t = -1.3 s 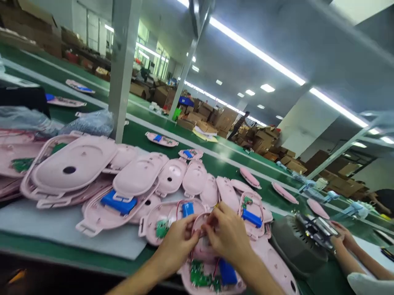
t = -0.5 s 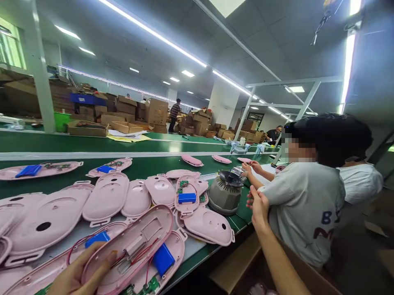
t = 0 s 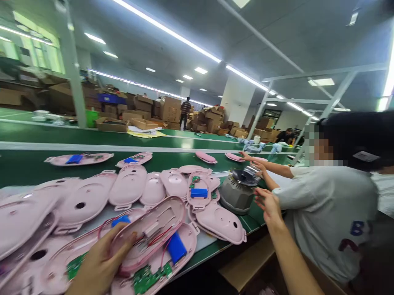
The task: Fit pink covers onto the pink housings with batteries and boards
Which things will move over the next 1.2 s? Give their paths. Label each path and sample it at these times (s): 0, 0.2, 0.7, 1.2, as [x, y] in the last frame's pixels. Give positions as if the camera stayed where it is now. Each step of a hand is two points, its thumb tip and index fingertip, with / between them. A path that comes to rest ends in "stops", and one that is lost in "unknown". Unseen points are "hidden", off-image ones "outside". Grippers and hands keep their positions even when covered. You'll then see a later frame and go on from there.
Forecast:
pink cover with red wires: [159, 235] [160, 233] [148, 228] [147, 228]
right hand: [261, 188]/[262, 192] [229, 203]/[229, 203] [141, 260]/[139, 266] [134, 256]/[138, 262]

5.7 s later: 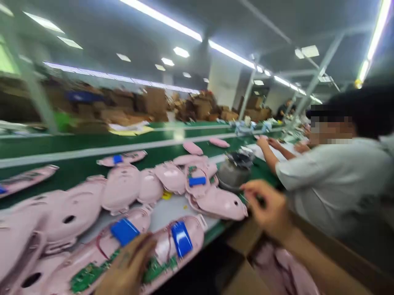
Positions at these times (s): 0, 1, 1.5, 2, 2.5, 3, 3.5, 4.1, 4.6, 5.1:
pink cover with red wires: hidden [323, 279] [217, 218] [164, 232] [151, 226] [160, 223] [160, 228] [148, 239] hidden hidden
right hand: [251, 199]/[244, 193] [324, 263]/[327, 264] [228, 212]/[228, 198] [179, 221]/[186, 200] [143, 225]/[148, 219] [253, 165]/[249, 172] [245, 173]/[247, 175] [149, 232]/[155, 226] [219, 179]/[218, 181] [242, 171]/[244, 174]

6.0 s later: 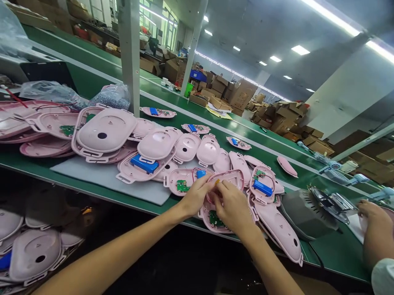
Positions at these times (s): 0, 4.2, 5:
pink cover with red wires: hidden [300, 245] [222, 186]
left hand: [213, 183]/[219, 181] [216, 192]/[207, 188] [219, 190]/[211, 176]
right hand: [214, 194]/[214, 196] [323, 249]/[320, 237] [221, 185]/[227, 176]

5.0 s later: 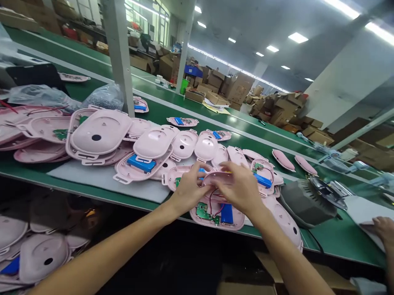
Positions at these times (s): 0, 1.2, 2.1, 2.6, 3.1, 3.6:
left hand: [217, 185]/[209, 172] [212, 180]/[209, 170] [206, 185]/[212, 178] [213, 176]/[208, 170] [215, 173]/[208, 168] [203, 172]/[205, 171]
right hand: [220, 180]/[225, 172] [309, 190]/[308, 192] [211, 178]/[215, 179] [273, 169]/[269, 171] [307, 178]/[304, 179] [207, 190]/[208, 196]

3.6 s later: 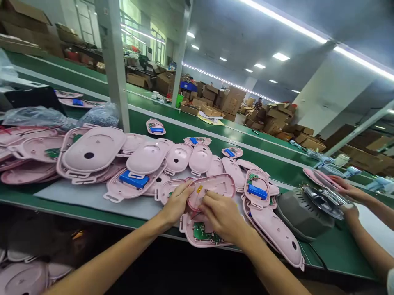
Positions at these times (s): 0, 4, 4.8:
pink cover with red wires: hidden outside [229, 203]
left hand: [197, 186]/[199, 183] [218, 201]/[216, 195] [215, 203]/[219, 203]
right hand: [201, 204]/[203, 210] outside [239, 196]/[233, 192]

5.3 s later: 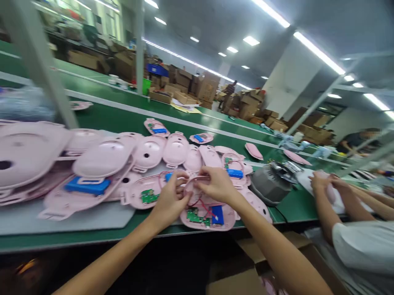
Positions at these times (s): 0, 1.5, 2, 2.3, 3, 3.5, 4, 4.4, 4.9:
pink cover with red wires: [202, 188] [205, 190] [198, 193] [197, 194] [194, 187] [202, 189] [202, 189] [202, 185] [207, 182]
left hand: [195, 192]/[189, 179] [192, 189]/[192, 180] [191, 193]/[196, 181] [190, 195]/[196, 183] [195, 186]/[195, 176] [193, 184]/[190, 176] [191, 191]/[194, 177] [196, 182]/[191, 177] [199, 183]/[196, 177]
right hand: [196, 184]/[198, 181] [264, 166]/[266, 167] [198, 185]/[200, 188] [197, 185]/[198, 186] [195, 182]/[198, 178] [272, 160]/[270, 157] [286, 168]/[287, 171] [303, 173]/[295, 175] [273, 171]/[266, 172]

